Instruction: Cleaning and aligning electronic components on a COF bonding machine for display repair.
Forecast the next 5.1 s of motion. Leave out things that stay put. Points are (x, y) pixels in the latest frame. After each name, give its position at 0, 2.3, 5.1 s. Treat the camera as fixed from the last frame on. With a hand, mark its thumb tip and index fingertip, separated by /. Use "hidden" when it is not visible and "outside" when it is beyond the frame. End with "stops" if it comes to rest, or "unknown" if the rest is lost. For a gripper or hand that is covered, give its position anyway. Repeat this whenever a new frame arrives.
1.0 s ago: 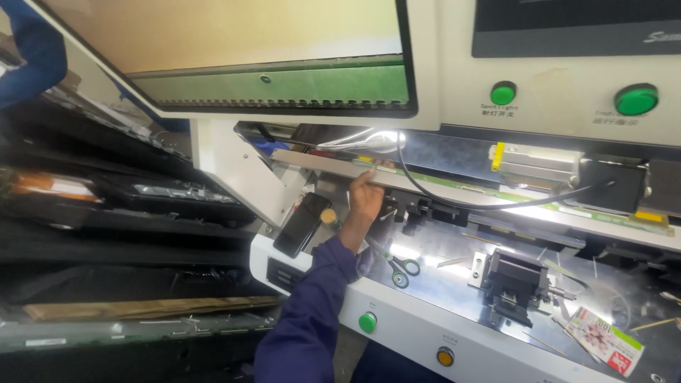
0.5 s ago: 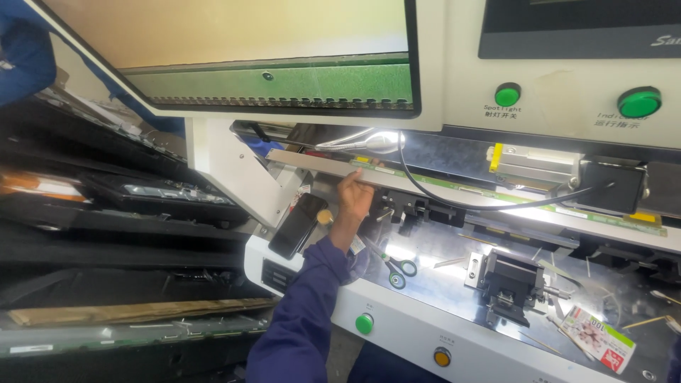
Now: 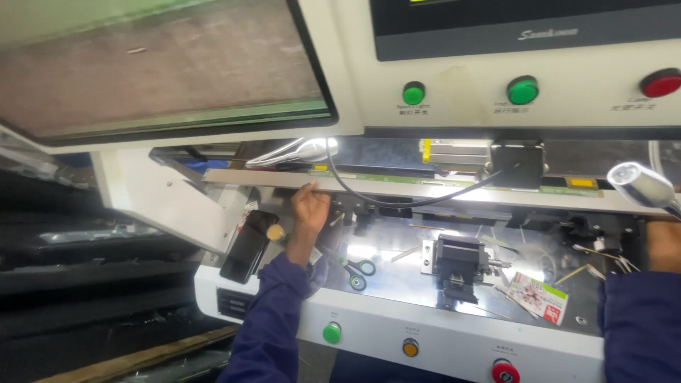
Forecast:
display panel with long green circuit board and yellow flex tabs: (447, 178) (471, 185) (566, 186)
left hand: (315, 182)/(310, 183) (319, 180)/(327, 165) (318, 180)/(323, 174)
right hand: (646, 191)/(664, 185) outside/(674, 176) outside

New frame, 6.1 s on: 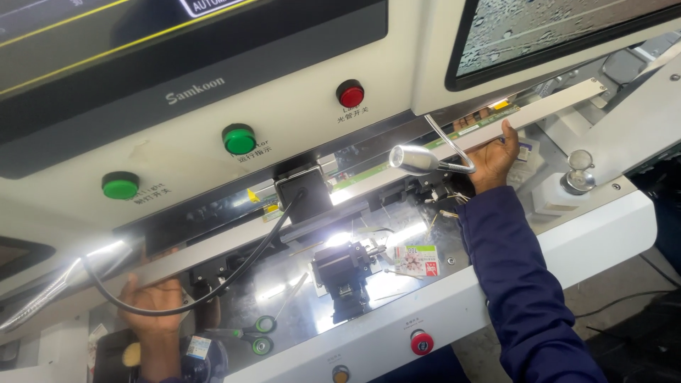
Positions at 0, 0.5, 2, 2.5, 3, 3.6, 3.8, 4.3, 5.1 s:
display panel with long green circuit board and yellow flex tabs: (375, 170) (385, 166) (380, 169) (382, 170) (401, 164) (391, 171) (389, 170) (399, 164) (387, 162)
left hand: (134, 277)/(133, 245) (146, 267)/(155, 239) (151, 263)/(166, 236) (155, 262)/(166, 230) (188, 299)/(135, 295) (294, 221)/(287, 213) (292, 221)/(289, 211) (285, 217)/(287, 210) (283, 211)/(284, 212)
right hand: (504, 123)/(493, 106) (507, 127)/(488, 107) (516, 122)/(496, 108) (515, 123)/(493, 114) (505, 129)/(489, 111) (508, 161)/(518, 147) (508, 150)/(509, 132) (478, 133)/(469, 124) (475, 133)/(470, 125)

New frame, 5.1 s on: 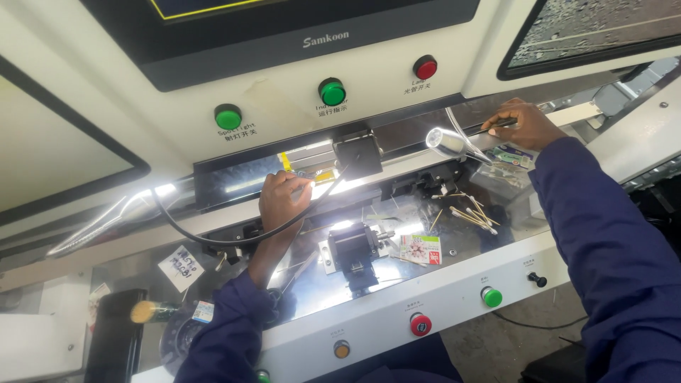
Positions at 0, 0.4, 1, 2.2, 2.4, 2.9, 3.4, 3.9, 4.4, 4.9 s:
left hand: (310, 185)/(309, 186) (305, 177)/(297, 185) (312, 173)/(298, 177) (227, 193)/(216, 181) (222, 193)/(205, 184) (203, 194)/(202, 201) (207, 190)/(203, 202) (210, 189)/(208, 210) (207, 190)/(211, 204) (212, 190)/(212, 215)
right hand: (491, 134)/(486, 126) (486, 122)/(485, 120) (480, 119)/(475, 114) (497, 151)/(497, 145) (492, 141)/(493, 135) (489, 128)/(488, 139) (490, 128)/(480, 122) (494, 129)/(486, 118) (508, 138)/(491, 120) (494, 129)/(487, 121)

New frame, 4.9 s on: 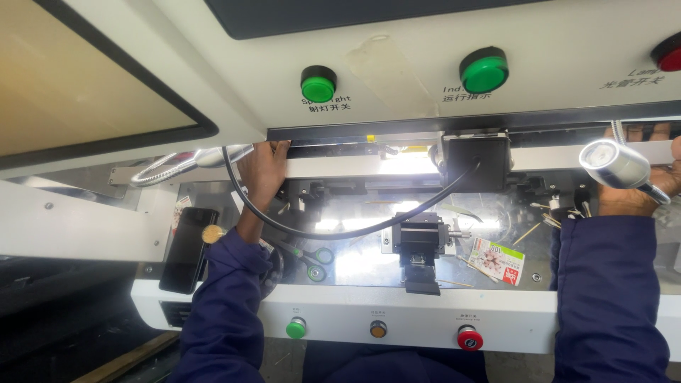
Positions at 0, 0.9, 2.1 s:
left hand: (287, 139)/(282, 165) (286, 140)/(284, 161) (397, 158)/(381, 159)
right hand: (678, 142)/(666, 125) (675, 141)/(670, 118) (536, 234)/(555, 206)

